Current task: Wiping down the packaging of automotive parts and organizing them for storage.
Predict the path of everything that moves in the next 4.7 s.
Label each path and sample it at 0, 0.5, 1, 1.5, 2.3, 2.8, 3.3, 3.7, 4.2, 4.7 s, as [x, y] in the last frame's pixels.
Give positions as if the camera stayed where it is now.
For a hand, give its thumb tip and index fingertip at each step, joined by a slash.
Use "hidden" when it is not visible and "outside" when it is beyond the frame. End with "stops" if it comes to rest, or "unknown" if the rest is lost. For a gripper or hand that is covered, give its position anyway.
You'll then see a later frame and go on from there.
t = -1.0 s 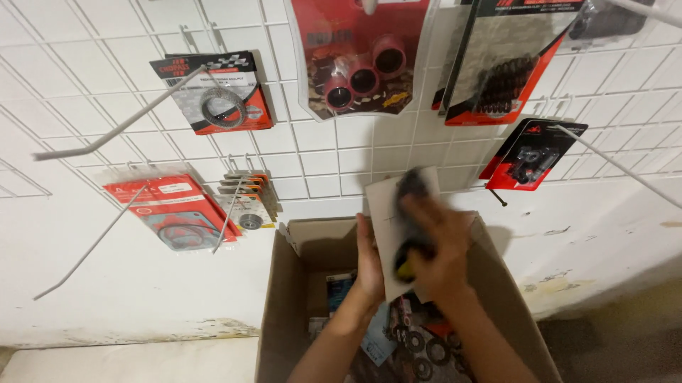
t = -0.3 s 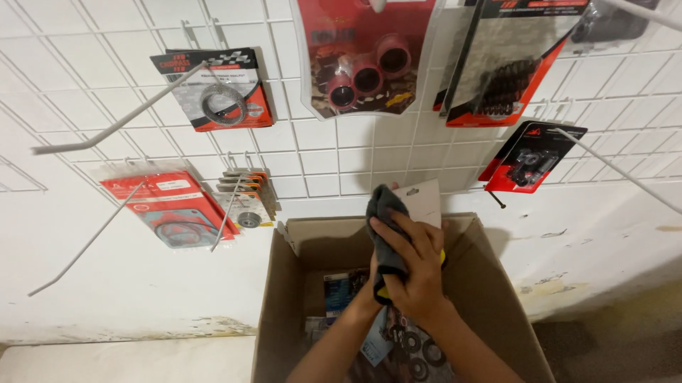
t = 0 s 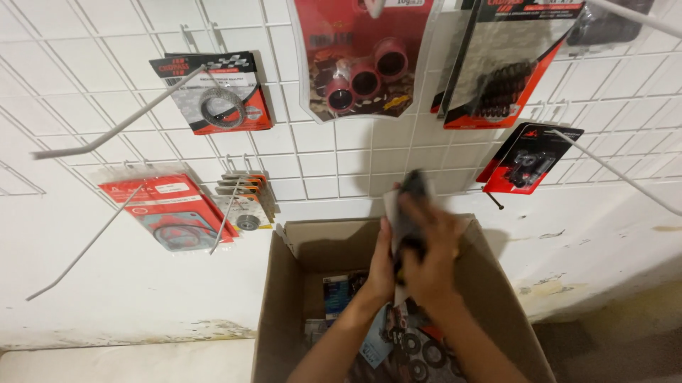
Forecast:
white-backed parts package: [403, 239] [399, 221] [353, 207] [359, 217] [379, 221] [382, 227] [400, 223] [421, 230] [414, 225] [429, 229]
gray and yellow cloth: [410, 226] [378, 244] [369, 269] [389, 246] [364, 272] [404, 237] [386, 249] [409, 236] [394, 246] [407, 236]
left hand: [383, 208]/[399, 205] [359, 219]/[403, 199] [299, 214]/[332, 190] [308, 214]/[336, 192] [336, 206]/[377, 191] [348, 224]/[383, 202] [356, 215]/[405, 206] [383, 222]/[417, 216] [372, 220]/[398, 212] [382, 217]/[416, 214]
right hand: [399, 246]/[400, 204] [378, 273]/[369, 229] [355, 295]/[354, 266] [379, 279]/[379, 241] [352, 286]/[351, 261] [398, 265]/[393, 225] [381, 287]/[377, 232] [396, 271]/[399, 218] [392, 270]/[388, 224] [404, 252]/[401, 215]

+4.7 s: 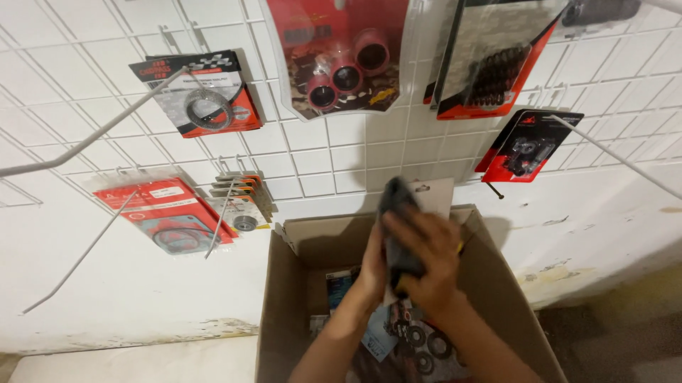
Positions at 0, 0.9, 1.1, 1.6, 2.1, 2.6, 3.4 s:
white-backed parts package: [424, 226] [402, 239] [411, 221] [381, 219] [360, 225] [366, 230] [341, 221]
gray and yellow cloth: [401, 234] [423, 215] [396, 232] [359, 246] [339, 287] [360, 252] [321, 304]
left hand: [376, 215]/[411, 211] [362, 206]/[404, 202] [362, 217]/[396, 214] [339, 222]/[352, 200] [315, 204]/[345, 193] [318, 195]/[331, 191] [292, 199]/[326, 194]
right hand: [398, 251]/[393, 213] [409, 233]/[412, 195] [386, 268]/[386, 218] [358, 285]/[348, 244] [353, 298]/[317, 270] [380, 272]/[347, 232] [319, 305]/[294, 287]

